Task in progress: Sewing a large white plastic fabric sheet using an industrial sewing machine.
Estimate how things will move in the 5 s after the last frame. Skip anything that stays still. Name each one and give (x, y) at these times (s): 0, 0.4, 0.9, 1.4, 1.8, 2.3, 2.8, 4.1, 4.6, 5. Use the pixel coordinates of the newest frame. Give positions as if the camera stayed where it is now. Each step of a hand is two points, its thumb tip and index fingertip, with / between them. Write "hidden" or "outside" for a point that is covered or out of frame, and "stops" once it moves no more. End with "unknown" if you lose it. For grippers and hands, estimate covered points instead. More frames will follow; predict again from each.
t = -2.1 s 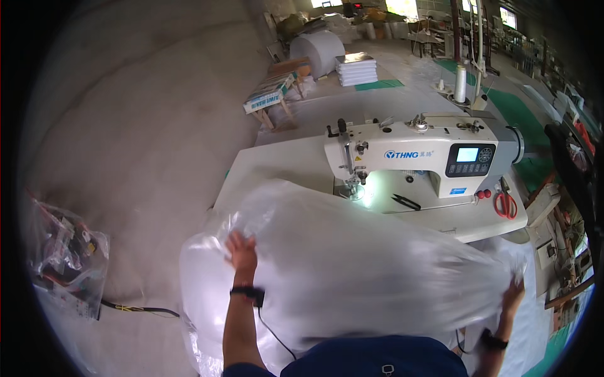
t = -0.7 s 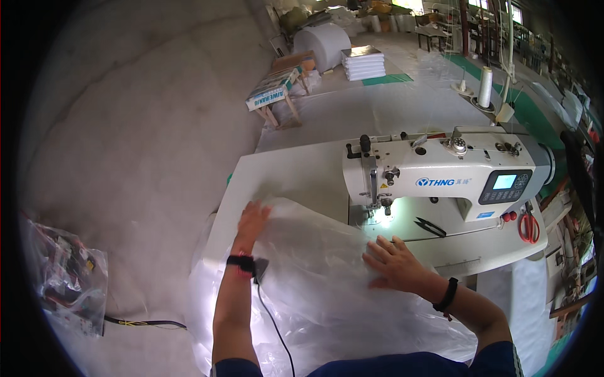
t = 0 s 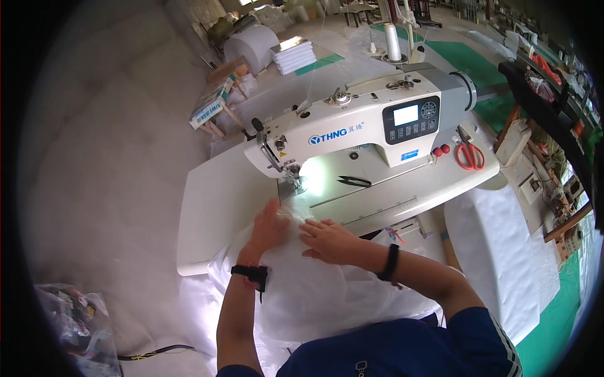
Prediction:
translucent plastic sheet: (307, 287) (304, 289) (308, 283) (311, 287) (312, 281) (316, 286) (315, 283) (311, 280) (321, 285) (315, 283)
left hand: (286, 223)/(278, 202) (287, 216)/(282, 212) (273, 200)/(278, 207) (292, 204)/(285, 202) (293, 202)/(288, 200) (289, 197)/(292, 200) (295, 193)/(289, 194) (278, 216)/(285, 204) (308, 236)/(313, 226) (302, 252)/(299, 237)
right hand: (309, 254)/(307, 237) (306, 261)/(303, 228) (303, 254)/(307, 217) (304, 251)/(307, 216) (300, 212)/(303, 200) (308, 218)/(298, 196) (307, 213)/(309, 204) (313, 211)/(316, 204) (318, 216)/(322, 219) (316, 221)/(317, 208)

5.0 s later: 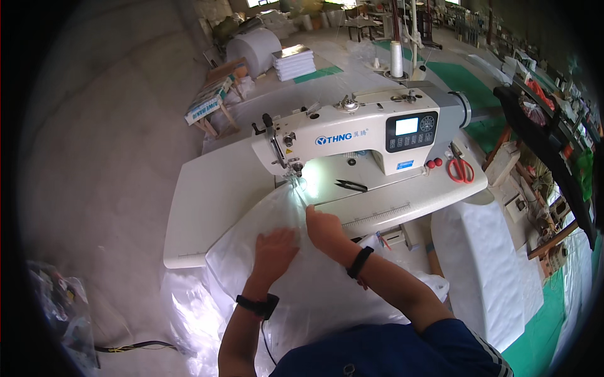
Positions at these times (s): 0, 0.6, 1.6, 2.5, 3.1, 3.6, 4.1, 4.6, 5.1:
translucent plastic sheet: (307, 283) (292, 279) (280, 256) (279, 249) (204, 239) (225, 249) (216, 255) (225, 241) (225, 234)
left hand: (295, 251)/(294, 235) (267, 219)/(261, 203) (238, 343)/(227, 331) (148, 264)/(137, 253) (161, 236)/(155, 211) (228, 245)/(224, 237) (281, 241)/(293, 231) (241, 254)/(239, 244) (237, 232)/(227, 220)
right hand: (311, 222)/(312, 209) (293, 208)/(296, 194) (391, 270)/(387, 268) (370, 275)/(369, 278) (270, 315)/(273, 319) (297, 268)/(300, 264) (304, 258)/(308, 239) (306, 233)/(306, 222) (295, 221)/(300, 217)

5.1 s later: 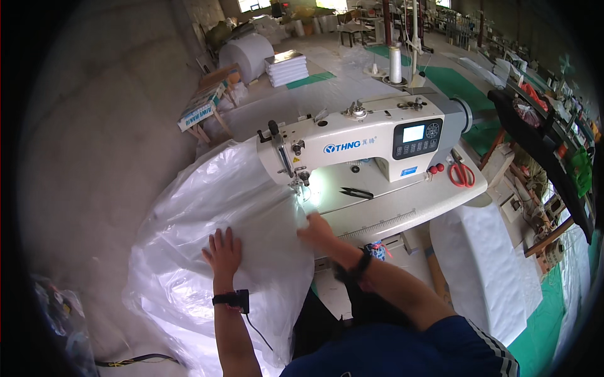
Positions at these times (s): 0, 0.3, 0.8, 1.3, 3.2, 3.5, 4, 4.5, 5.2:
translucent plastic sheet: (226, 245) (222, 255) (235, 259) (233, 253) (231, 246) (237, 252) (239, 253) (222, 257) (232, 231)
left hand: (238, 242)/(228, 230) (234, 237)/(223, 225) (261, 258)/(259, 245) (239, 261)/(229, 251) (150, 276)/(148, 286) (156, 254)/(150, 249) (217, 271)/(200, 256) (296, 240)/(307, 232) (213, 258)/(203, 248)
right hand: (300, 230)/(305, 225) (293, 309)/(290, 305) (311, 266)/(315, 266) (315, 256)/(315, 236) (312, 300)/(311, 299) (325, 301)/(320, 301) (316, 284)/(312, 289) (321, 272)/(321, 255) (315, 250)/(313, 240)

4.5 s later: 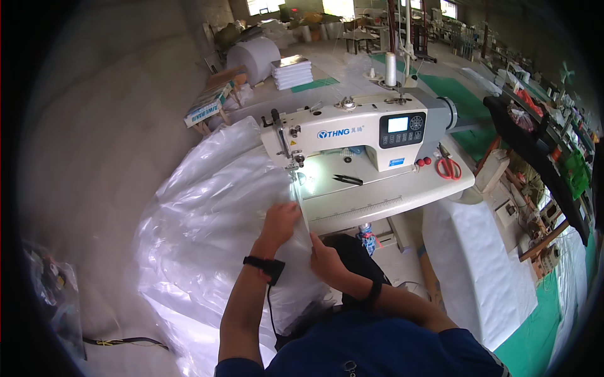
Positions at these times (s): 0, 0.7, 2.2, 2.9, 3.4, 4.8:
translucent plastic sheet: (222, 231) (233, 210) (240, 214) (239, 212) (250, 212) (239, 214)
left hand: (291, 220)/(302, 214) (212, 236)/(204, 227) (196, 285)/(196, 290) (261, 247)/(255, 235) (313, 278)/(310, 258) (258, 275)/(259, 265)
right hand: (313, 251)/(314, 236) (308, 231)/(307, 222) (322, 252)/(316, 262) (324, 255)/(319, 253) (328, 260)/(317, 257) (334, 268)/(334, 252)

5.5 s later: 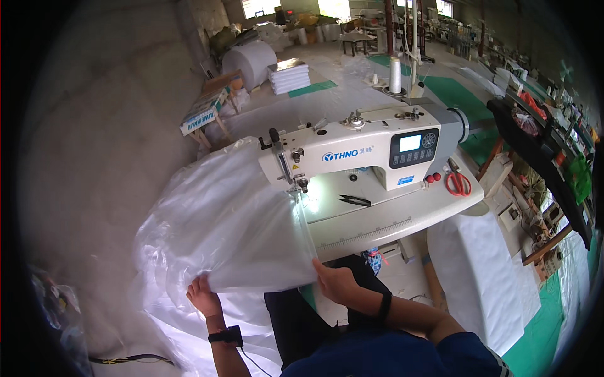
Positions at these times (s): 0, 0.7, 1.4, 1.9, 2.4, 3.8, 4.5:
translucent plastic sheet: (226, 221) (223, 200) (211, 197) (222, 253) (268, 266) (228, 241) hidden
left hand: (205, 287)/(205, 277) (194, 245)/(196, 241) (180, 244)/(181, 238) (301, 309)/(295, 301) (175, 279)/(181, 278) (234, 231)/(229, 215) (282, 245)/(276, 231)
right hand: (319, 278)/(316, 260) (307, 231)/(307, 220) (290, 253)/(288, 253) (283, 317)/(275, 302) (392, 277)/(379, 270) (422, 276)/(417, 279) (501, 345)/(500, 349)

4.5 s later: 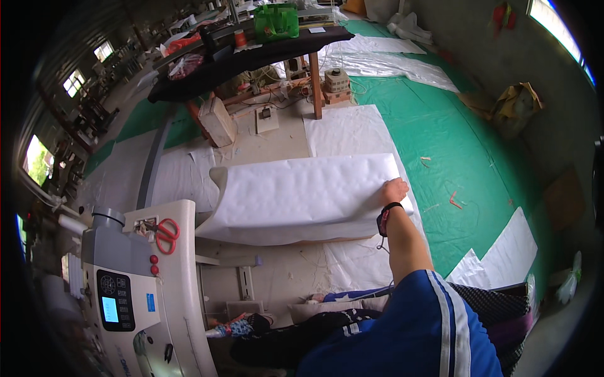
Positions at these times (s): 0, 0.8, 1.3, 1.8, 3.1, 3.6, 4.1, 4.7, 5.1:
white woven plastic sheet: (302, 198) (332, 193) (243, 279) (245, 283) hidden outside outside outside outside
second white woven plastic sheet: hidden hidden (341, 250) (325, 235) (281, 227) (253, 304) stops
left hand: outside outside (219, 345)/(218, 330) (247, 338)/(236, 328) unknown
right hand: (390, 183)/(395, 183) (312, 193)/(327, 181) (301, 247)/(296, 222) (312, 229)/(314, 211) (319, 199)/(311, 176) outside outside outside outside

